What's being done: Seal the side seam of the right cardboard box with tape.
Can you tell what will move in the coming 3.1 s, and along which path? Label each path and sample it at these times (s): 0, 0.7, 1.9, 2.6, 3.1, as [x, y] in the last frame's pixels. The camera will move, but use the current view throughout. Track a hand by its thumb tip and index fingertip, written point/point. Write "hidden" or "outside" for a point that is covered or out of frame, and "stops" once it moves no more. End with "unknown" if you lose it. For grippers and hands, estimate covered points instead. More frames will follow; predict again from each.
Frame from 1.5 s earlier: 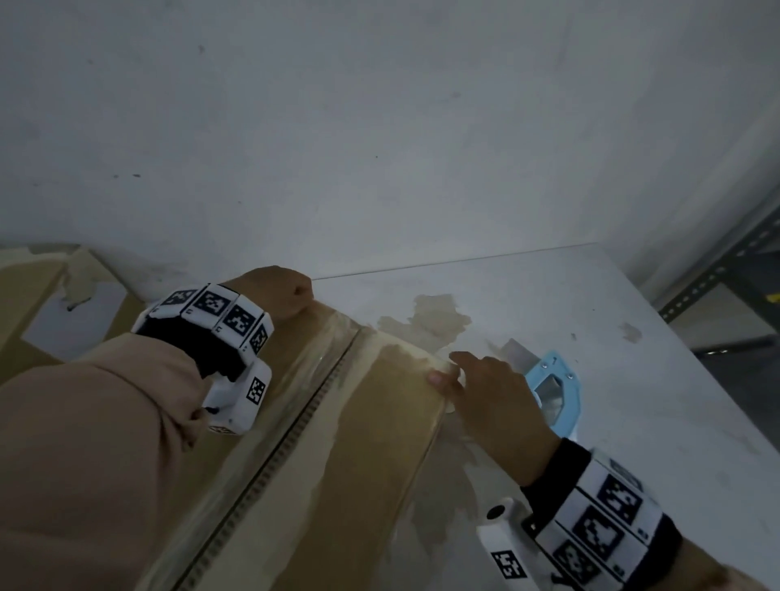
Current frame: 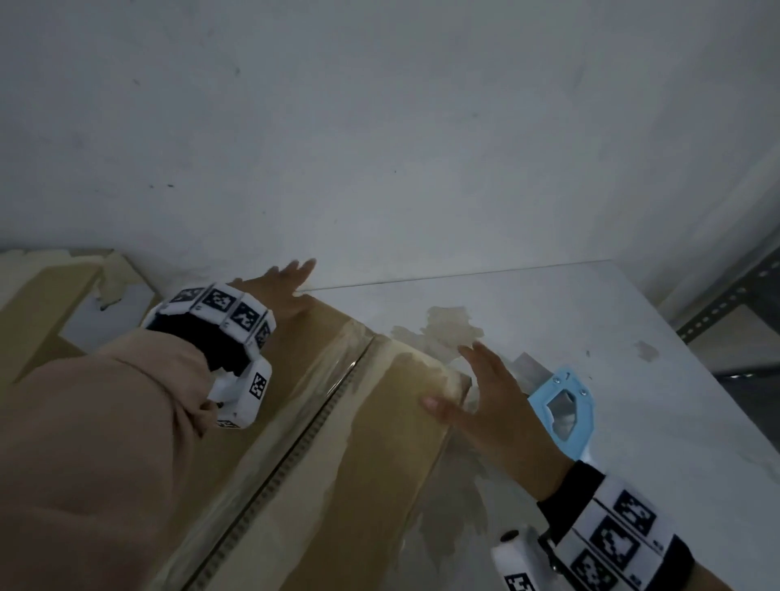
cardboard box with torn paper patches and a dark center seam: [305, 463] [274, 404] [249, 386] [157, 384] [149, 363]
left hand: [314, 298]/[311, 265] [265, 430]/[233, 379] [270, 394]/[250, 343] [168, 420]/[155, 370] [146, 401]/[152, 351]
right hand: [418, 392]/[454, 339] [352, 338]/[350, 306] [293, 386]/[313, 335] [234, 347]/[267, 308] [226, 326]/[260, 294]

